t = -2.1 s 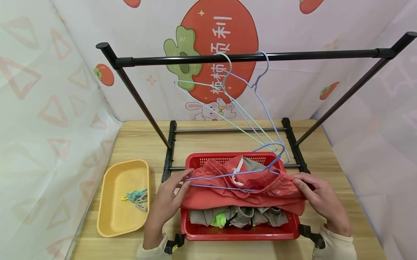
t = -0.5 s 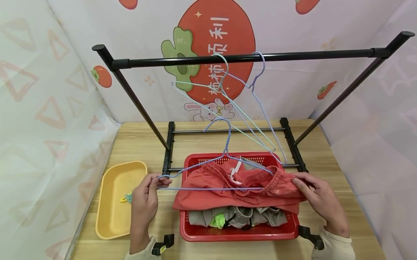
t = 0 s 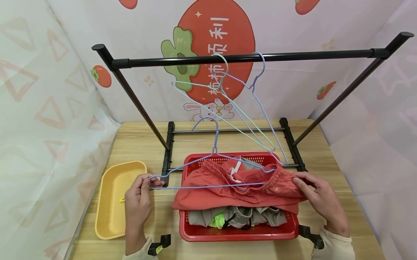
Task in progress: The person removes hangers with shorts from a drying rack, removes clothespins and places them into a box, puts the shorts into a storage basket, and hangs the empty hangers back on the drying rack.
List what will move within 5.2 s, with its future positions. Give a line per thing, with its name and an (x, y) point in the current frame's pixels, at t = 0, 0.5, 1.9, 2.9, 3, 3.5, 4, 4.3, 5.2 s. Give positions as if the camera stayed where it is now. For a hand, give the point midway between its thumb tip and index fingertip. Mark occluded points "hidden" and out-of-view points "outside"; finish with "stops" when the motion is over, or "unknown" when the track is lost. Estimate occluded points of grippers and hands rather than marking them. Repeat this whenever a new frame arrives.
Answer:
blue wire hanger: (214, 170) (212, 170) (214, 171) (241, 171) (243, 172) (268, 160) (313, 127) (332, 126) (339, 115)
left hand: (152, 179) (148, 180) (145, 180) (174, 179) (176, 180) (180, 180) (189, 187) (191, 188) (191, 190)
right hand: (294, 179) (296, 177) (291, 177) (306, 181) (309, 181) (332, 180) (353, 179) (367, 181) (376, 178)

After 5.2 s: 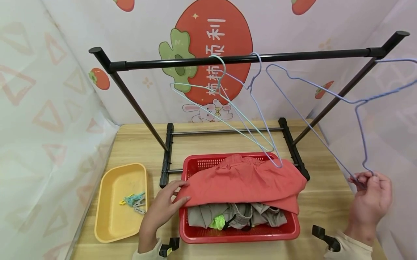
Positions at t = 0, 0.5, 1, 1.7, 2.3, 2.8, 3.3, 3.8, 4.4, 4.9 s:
blue wire hanger: (337, 114) (321, 106) (314, 101) (308, 103) stops
left hand: (190, 192) (191, 192) (191, 194) (191, 194) (191, 193) (190, 194) (189, 196) (192, 196) (199, 201) (203, 207)
right hand: (375, 176) (362, 163) (357, 158) (348, 156) (336, 166) (293, 186) (288, 190) (278, 193) (268, 193) (266, 193)

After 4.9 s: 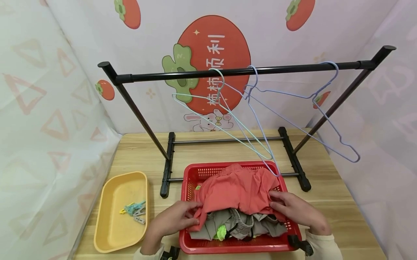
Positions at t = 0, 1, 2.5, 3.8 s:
right hand: (266, 202) (278, 194) (258, 203) unknown

